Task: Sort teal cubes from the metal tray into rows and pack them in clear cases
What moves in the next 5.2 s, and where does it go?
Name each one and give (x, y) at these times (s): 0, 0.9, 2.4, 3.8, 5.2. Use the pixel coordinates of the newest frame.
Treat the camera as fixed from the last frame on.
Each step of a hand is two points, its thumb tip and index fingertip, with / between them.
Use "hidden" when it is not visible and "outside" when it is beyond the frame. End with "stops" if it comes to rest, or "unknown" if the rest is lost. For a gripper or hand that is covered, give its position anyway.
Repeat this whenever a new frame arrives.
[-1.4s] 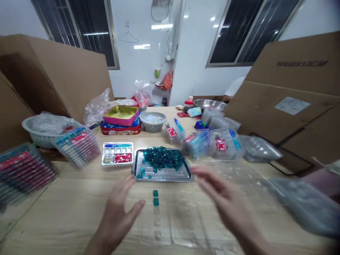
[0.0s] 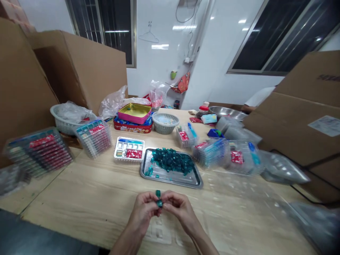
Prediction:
teal cube: (159, 204) (159, 213) (157, 209) stops
left hand: (160, 206)/(156, 201) (165, 212)/(160, 208) (157, 214)/(156, 213) (160, 199)/(159, 198) (157, 204)/(155, 202)
right hand: (163, 206)/(161, 202) (162, 213)/(163, 213) (170, 171)/(167, 172) (158, 205)/(158, 203) (161, 211)/(157, 213)

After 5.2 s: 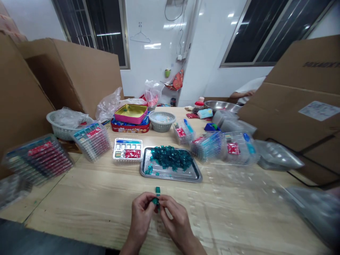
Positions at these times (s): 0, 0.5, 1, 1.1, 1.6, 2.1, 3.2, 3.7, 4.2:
clear plastic case lid: (151, 215) (151, 215) (151, 215) (151, 215) (151, 215) (151, 215) hidden (127, 152) (128, 148)
teal cube: (159, 206) (159, 206) (159, 206) (159, 206) (159, 206) (159, 206) hidden (128, 153) (129, 144)
teal cube: (155, 201) (161, 204) (159, 216) (159, 215) (158, 212) (158, 212) hidden hidden hidden
teal cube: hidden hidden hidden hidden (164, 169) (160, 221) hidden hidden hidden
left hand: (157, 200)/(156, 198) (156, 204)/(154, 197) (155, 205)/(156, 204) (157, 203)/(157, 207) (158, 214)/(157, 208) (149, 202)/(154, 204) unknown
right hand: (162, 207)/(158, 209) (163, 206)/(163, 204) (163, 217)/(162, 226) (163, 215)/(163, 220) (167, 168)/(162, 167) (163, 222)/(157, 220) unknown

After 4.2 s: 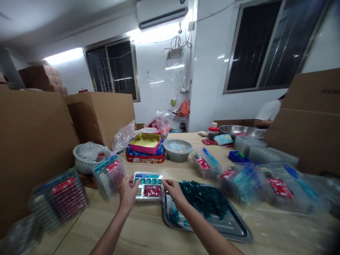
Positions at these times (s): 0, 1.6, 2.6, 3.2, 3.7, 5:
clear plastic case lid: (149, 186) hidden outside stops
clear case with pen and red packet: (149, 186) hidden outside stops
teal cube: (149, 181) hidden (118, 250) stops
teal cube: hidden hidden (217, 249) outside (201, 248) (201, 248)
teal cube: hidden hidden hidden hidden (193, 220) (196, 254)
right hand: (161, 179)/(161, 184) (208, 217)/(205, 213) (201, 247)/(200, 244) (200, 247)/(196, 250) (197, 223)/(193, 220) (206, 221)/(202, 218)

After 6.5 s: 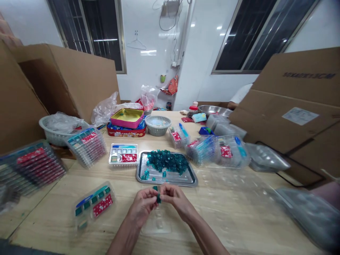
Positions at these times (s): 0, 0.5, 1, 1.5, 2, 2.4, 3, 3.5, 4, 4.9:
teal cube: hidden hidden hidden hidden (165, 176) (160, 193) (157, 202) (157, 207) (157, 204) (157, 210)
left hand: (160, 198)/(157, 194) (155, 203)/(155, 201) (156, 204)/(160, 202) (154, 203)/(159, 205) (155, 203)/(160, 202) (161, 196)/(159, 194) (157, 200)/(154, 200) (159, 205)/(156, 204) (157, 204)/(154, 204) (159, 208)/(155, 208)
right hand: (159, 198)/(162, 197) (159, 202)/(161, 201) (162, 197)/(160, 200) (163, 189)/(162, 189) (168, 178)/(166, 177) (161, 195)/(164, 193) (159, 203)/(160, 199) (159, 210)/(160, 204) (157, 210)/(161, 203) (158, 214)/(160, 207)

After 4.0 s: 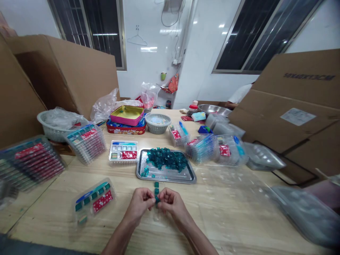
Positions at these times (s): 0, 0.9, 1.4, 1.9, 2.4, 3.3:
teal cube: (157, 200) (158, 205) (157, 207) stops
teal cube: hidden hidden hidden hidden (160, 167) (158, 198)
left hand: (157, 200)/(155, 200) (160, 204)/(156, 204) (155, 205)/(155, 204) (157, 207)/(160, 208) (155, 206)/(159, 207) (157, 199)/(154, 199)
right hand: (158, 206)/(162, 199) (159, 210)/(160, 203) (159, 206)/(161, 202) (163, 200)/(162, 199) (165, 169)/(159, 166) (158, 204)/(162, 196)

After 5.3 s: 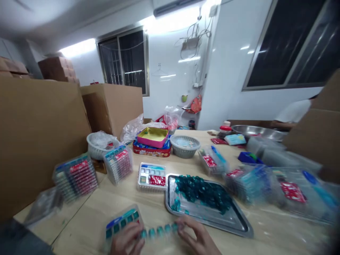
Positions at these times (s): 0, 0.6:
clear plastic case lid: (159, 237) (153, 173)
teal cube: (175, 227) (163, 170)
teal cube: (167, 229) (159, 170)
teal cube: (160, 231) (154, 168)
teal cube: (152, 232) (149, 168)
teal cube: (144, 234) (145, 167)
left hand: (141, 241)/(142, 229) (146, 164)/(143, 169)
right hand: (180, 230)/(174, 224) (164, 169)/(167, 172)

